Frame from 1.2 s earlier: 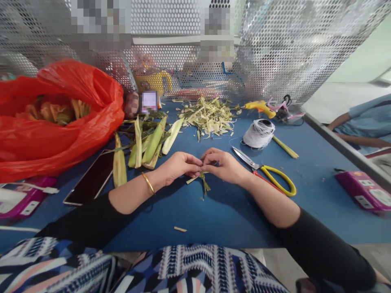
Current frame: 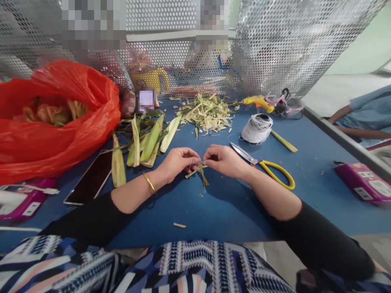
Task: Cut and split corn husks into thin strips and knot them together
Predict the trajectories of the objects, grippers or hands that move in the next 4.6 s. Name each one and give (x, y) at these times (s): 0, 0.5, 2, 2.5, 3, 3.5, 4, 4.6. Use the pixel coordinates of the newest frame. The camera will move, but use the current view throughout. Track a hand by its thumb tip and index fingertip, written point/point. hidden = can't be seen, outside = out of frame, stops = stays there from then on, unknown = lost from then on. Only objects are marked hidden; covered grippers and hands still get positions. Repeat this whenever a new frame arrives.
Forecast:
left hand: (204, 161)/(198, 160) (201, 163)/(198, 161) (197, 157)/(196, 159) (198, 156)/(197, 161) (198, 156)/(197, 161) (194, 161)/(192, 165) (197, 156)/(192, 157) (201, 159)/(195, 160)
right hand: (205, 163)/(205, 165) (206, 160)/(195, 151) (204, 160)/(194, 159) (200, 160)/(196, 158) (205, 155)/(203, 156) (212, 154)/(210, 155) (205, 157)/(205, 156) (206, 160)/(204, 161)

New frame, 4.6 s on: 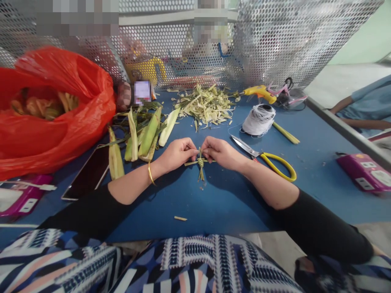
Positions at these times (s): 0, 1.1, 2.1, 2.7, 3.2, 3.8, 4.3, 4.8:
small knotted corn husk piece: (200, 163) (205, 154) (197, 155) (187, 149) (189, 147) (189, 147) (186, 145) (191, 149)
scissors with red and yellow handles: (257, 155) (257, 155) (257, 155) (257, 157) (243, 168) (216, 175) (215, 176) (212, 174)
left hand: (201, 152)/(195, 154) (217, 149)/(214, 149) (201, 151)/(199, 157) (189, 145)/(187, 151) (191, 142)/(192, 148) (190, 143)/(187, 146) (187, 142)/(184, 146) (193, 147)/(189, 150)
right hand: (207, 153)/(205, 154) (208, 138)/(210, 136) (210, 140)/(210, 137) (274, 175)/(265, 165) (244, 193)/(236, 168) (216, 187)/(210, 174) (217, 190)/(211, 177) (209, 184)/(209, 175)

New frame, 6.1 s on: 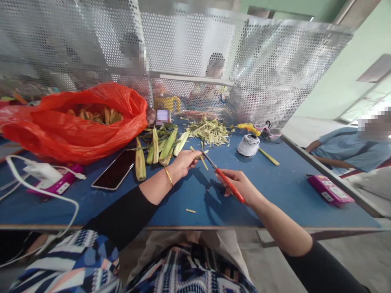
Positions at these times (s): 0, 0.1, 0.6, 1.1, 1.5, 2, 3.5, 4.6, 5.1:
small knotted corn husk piece: (201, 156) (201, 157) (203, 154) (202, 156) (202, 156) (202, 153) (195, 145) (190, 146) hidden
scissors with red and yellow handles: (218, 170) (217, 168) (225, 143) (221, 157) (220, 158) (224, 151) (219, 157) (228, 168) (245, 140)
left hand: (202, 155)/(201, 156) (202, 154)/(201, 155) (204, 153)/(202, 154) (204, 152)/(204, 155) (203, 153)/(205, 157) (205, 151)/(203, 152) (198, 145)/(195, 144) (190, 145)/(192, 146) (210, 118)/(211, 118)
right hand: (211, 176)/(209, 175) (211, 175)/(209, 174) (219, 150)/(219, 147) (218, 168)/(215, 165) (218, 168)/(216, 170) (219, 158)/(219, 159) (216, 166)/(215, 160) (225, 177)/(223, 175) (231, 145)/(228, 148)

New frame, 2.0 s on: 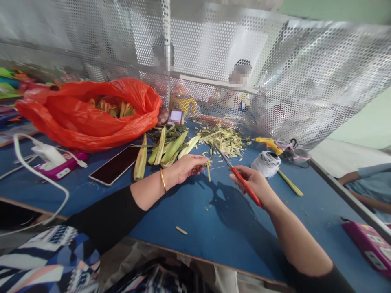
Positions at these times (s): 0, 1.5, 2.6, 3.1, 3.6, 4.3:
small knotted corn husk piece: (208, 164) (201, 153) (196, 153) hidden hidden hidden
scissors with red and yellow handles: (233, 169) (226, 174) (236, 189) (264, 160) (268, 159) (247, 170)
left hand: (211, 163)/(209, 163) (205, 154)/(202, 153) (196, 152)/(198, 154) (224, 126)/(225, 126) (221, 187)/(231, 179) (209, 123)/(212, 121)
right hand: (226, 175)/(227, 175) (222, 183)/(222, 175) (230, 198)/(229, 194) (243, 162)/(240, 164) (245, 161)/(238, 162) (238, 173)/(238, 168)

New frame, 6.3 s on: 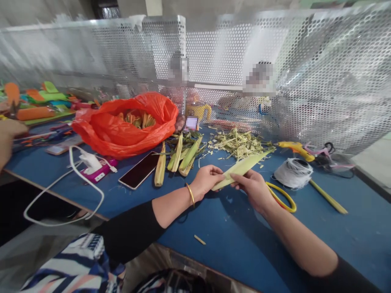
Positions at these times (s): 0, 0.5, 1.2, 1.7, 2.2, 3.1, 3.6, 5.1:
pale green corn husk: (241, 168) (234, 159) (231, 165) (230, 164) (226, 161) (226, 157) (227, 157) (224, 169)
left hand: (223, 177)/(222, 176) (225, 179)/(227, 178) (232, 175)/(228, 177) (228, 173)/(224, 173) (226, 170)/(220, 171) (223, 168)/(220, 168) (224, 168)/(222, 169) (231, 174)/(223, 176)
right hand: (228, 173)/(230, 173) (232, 169)/(233, 169) (227, 173)/(232, 177) (231, 169)/(233, 174) (233, 169)/(240, 178) (228, 171)/(228, 180) (228, 172)/(228, 176) (229, 179)/(225, 183)

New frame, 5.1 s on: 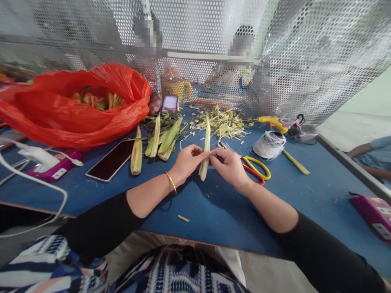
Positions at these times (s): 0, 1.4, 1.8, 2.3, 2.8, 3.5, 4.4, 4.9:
scissors with red and yellow handles: (241, 159) (241, 159) (241, 159) (241, 159) (241, 159) (241, 159) (240, 150) (249, 133)
pale green corn husk: (206, 148) (221, 139) (226, 133) (209, 132) (211, 131) (216, 153) (193, 134) (203, 129)
pale corn husk strip: hidden (195, 139) (170, 128) (189, 119) stops
left hand: (213, 153)/(206, 156) (191, 142)/(193, 143) (164, 130)/(166, 128) (219, 130)/(215, 135) (211, 124)/(210, 127) (237, 152)/(230, 156) (213, 126)/(208, 132) (203, 131)/(200, 138)
right hand: (211, 158)/(207, 162) (227, 145)/(227, 144) (232, 141)/(231, 141) (215, 146)/(219, 148) (222, 139)/(224, 149) (246, 125)/(241, 136) (249, 165)/(243, 157) (234, 148)/(240, 141)

